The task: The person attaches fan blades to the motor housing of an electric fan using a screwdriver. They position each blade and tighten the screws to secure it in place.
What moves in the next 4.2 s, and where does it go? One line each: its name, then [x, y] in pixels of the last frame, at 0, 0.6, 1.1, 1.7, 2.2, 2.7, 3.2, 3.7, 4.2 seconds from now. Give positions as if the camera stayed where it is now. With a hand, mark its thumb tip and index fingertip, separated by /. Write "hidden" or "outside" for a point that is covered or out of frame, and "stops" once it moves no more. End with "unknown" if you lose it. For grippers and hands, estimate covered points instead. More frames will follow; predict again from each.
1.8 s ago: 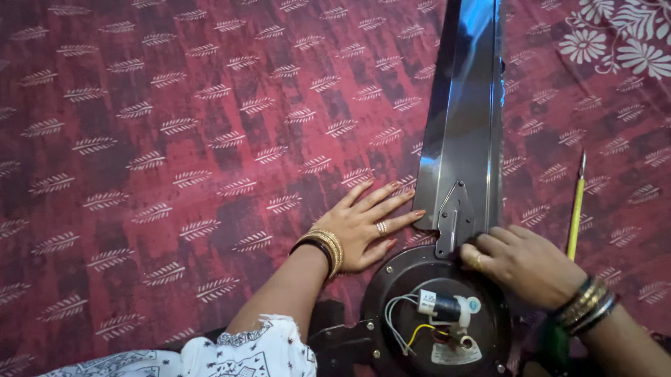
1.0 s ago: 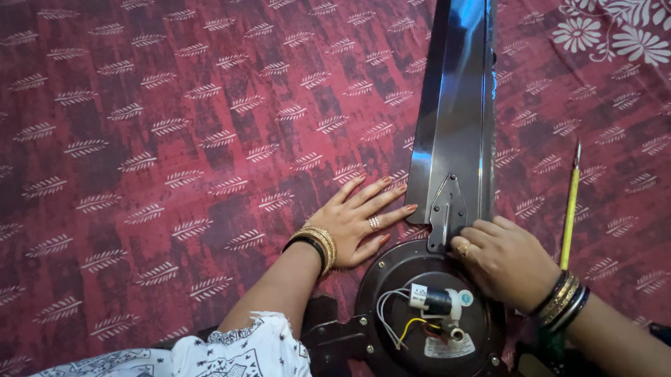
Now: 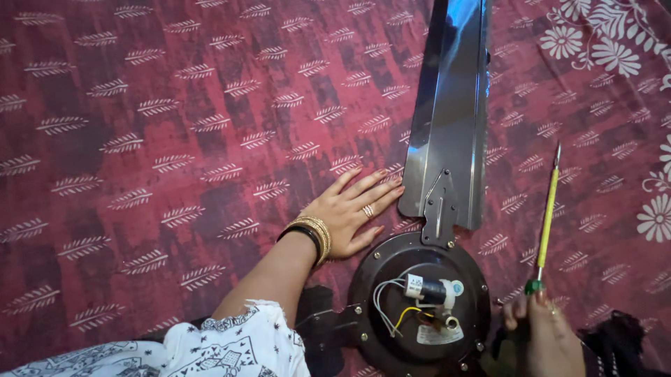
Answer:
glossy dark brown fan blade: [452, 103] [449, 102] [455, 100] [466, 107] [445, 103] [451, 106] [459, 111] [461, 115] [458, 118]
left hand: [378, 230]/[399, 189] [374, 230]/[394, 187] [374, 232]/[389, 187] [373, 230]/[391, 187] [376, 233]/[392, 189] [375, 233]/[392, 190] [394, 236]/[401, 201] [420, 263]/[403, 199] [425, 261]/[404, 199]
right hand: [539, 300]/[527, 283] [466, 204]/[460, 197] [475, 207]/[481, 190] [476, 211]/[479, 199] [474, 207]/[476, 194] [474, 212]/[476, 196] [480, 217]/[486, 198] [477, 213]/[480, 201] [476, 214]/[478, 200]

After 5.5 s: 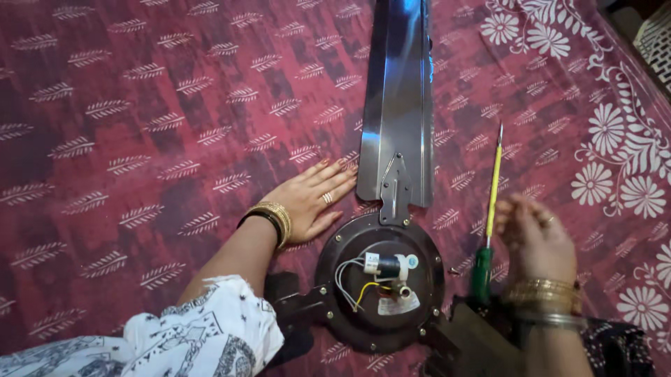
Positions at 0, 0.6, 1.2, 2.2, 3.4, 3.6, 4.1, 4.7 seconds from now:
left hand: [336, 215]/[353, 178] [338, 216]/[355, 178] [337, 213]/[354, 176] [329, 217]/[346, 181] [328, 215]/[343, 184] [328, 216]/[344, 184] [322, 232]/[342, 195] [331, 213]/[346, 176]
right hand: [522, 208]/[515, 201] [404, 228]/[406, 211] [408, 223]/[408, 216] [455, 267]/[456, 235] [423, 313]/[417, 283] [424, 317]/[418, 287] [557, 244]/[558, 207] [449, 278]/[451, 264]

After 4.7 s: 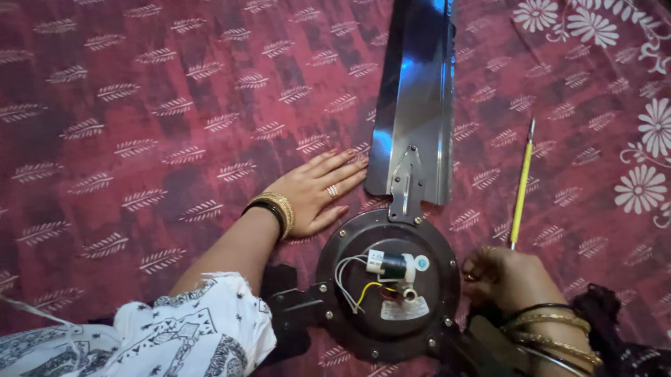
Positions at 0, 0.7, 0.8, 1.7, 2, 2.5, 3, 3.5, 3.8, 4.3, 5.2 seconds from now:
small metal screw: [467, 274] [421, 207] [406, 215] [389, 209] [389, 212] [381, 211] [388, 214] [389, 211] [399, 217] [395, 210] [408, 221]
right hand: [469, 286]/[472, 272] [435, 215]/[437, 202] [420, 213]/[424, 195] [406, 212]/[400, 214] [406, 219]/[400, 210] [397, 219]/[395, 205] [405, 222]/[400, 205] [398, 223]/[400, 212] [398, 234]/[414, 210] [412, 228]/[398, 204] [427, 227]/[442, 199]

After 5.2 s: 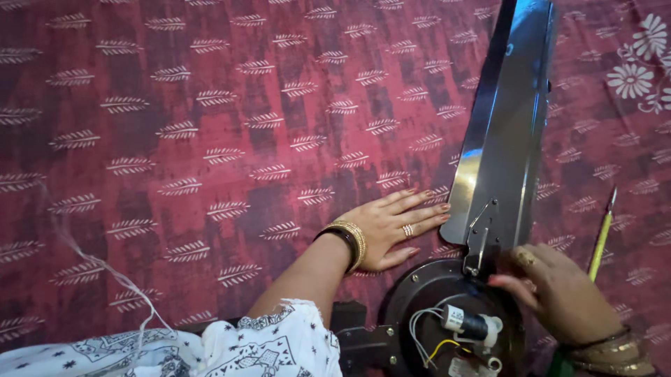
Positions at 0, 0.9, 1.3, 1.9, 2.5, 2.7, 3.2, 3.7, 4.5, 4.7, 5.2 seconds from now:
small metal screw: [473, 272] [457, 264] [466, 266] stops
right hand: [489, 280]/[506, 254] [475, 280]/[451, 259] [475, 282]/[464, 252] [488, 273]/[481, 256] [478, 286]/[466, 263] [466, 278]/[466, 259] [464, 282]/[459, 262] [458, 280]/[484, 273] [483, 286]/[466, 265] [482, 284]/[461, 256] [470, 278]/[455, 260]

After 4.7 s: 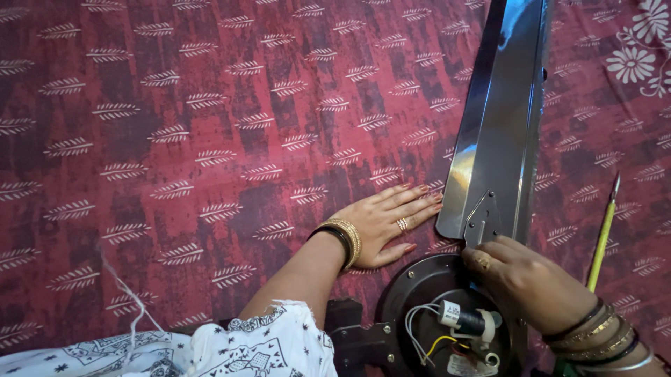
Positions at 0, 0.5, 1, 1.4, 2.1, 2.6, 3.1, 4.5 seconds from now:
glossy dark brown fan blade: [500, 117] [500, 117] [500, 117] [500, 117] [500, 117] [500, 117] [500, 117] [510, 127]
left hand: [411, 247]/[439, 204] [410, 246]/[437, 203] [410, 246]/[438, 203] [412, 246]/[439, 204] [410, 245]/[437, 203] [411, 245]/[438, 204] [409, 245]/[436, 203] [442, 227]/[431, 202]
right hand: [485, 278]/[462, 250] [472, 273]/[457, 255] [482, 283]/[478, 246] [481, 273]/[467, 255] [481, 276]/[462, 251] [459, 281]/[480, 265] [475, 274]/[465, 250] [549, 334]/[552, 325]

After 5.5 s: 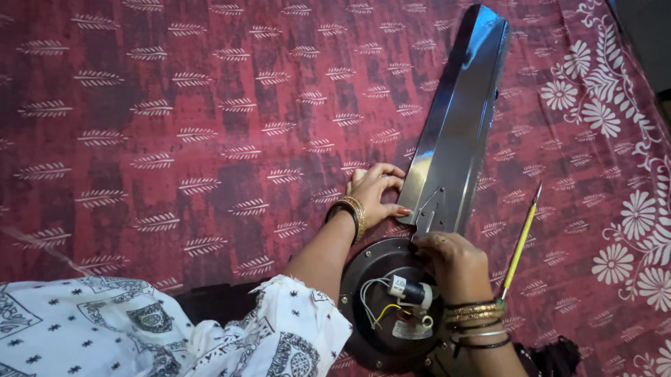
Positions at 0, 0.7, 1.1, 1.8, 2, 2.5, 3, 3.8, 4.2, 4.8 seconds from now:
right hand: [425, 254]/[420, 240] [427, 245]/[421, 241] [428, 246]/[422, 238] [418, 257]/[408, 238] [419, 258]/[410, 240] [421, 252]/[439, 247] [428, 256]/[411, 237] [417, 255]/[425, 231] [425, 255]/[407, 238] [426, 257]/[407, 234]

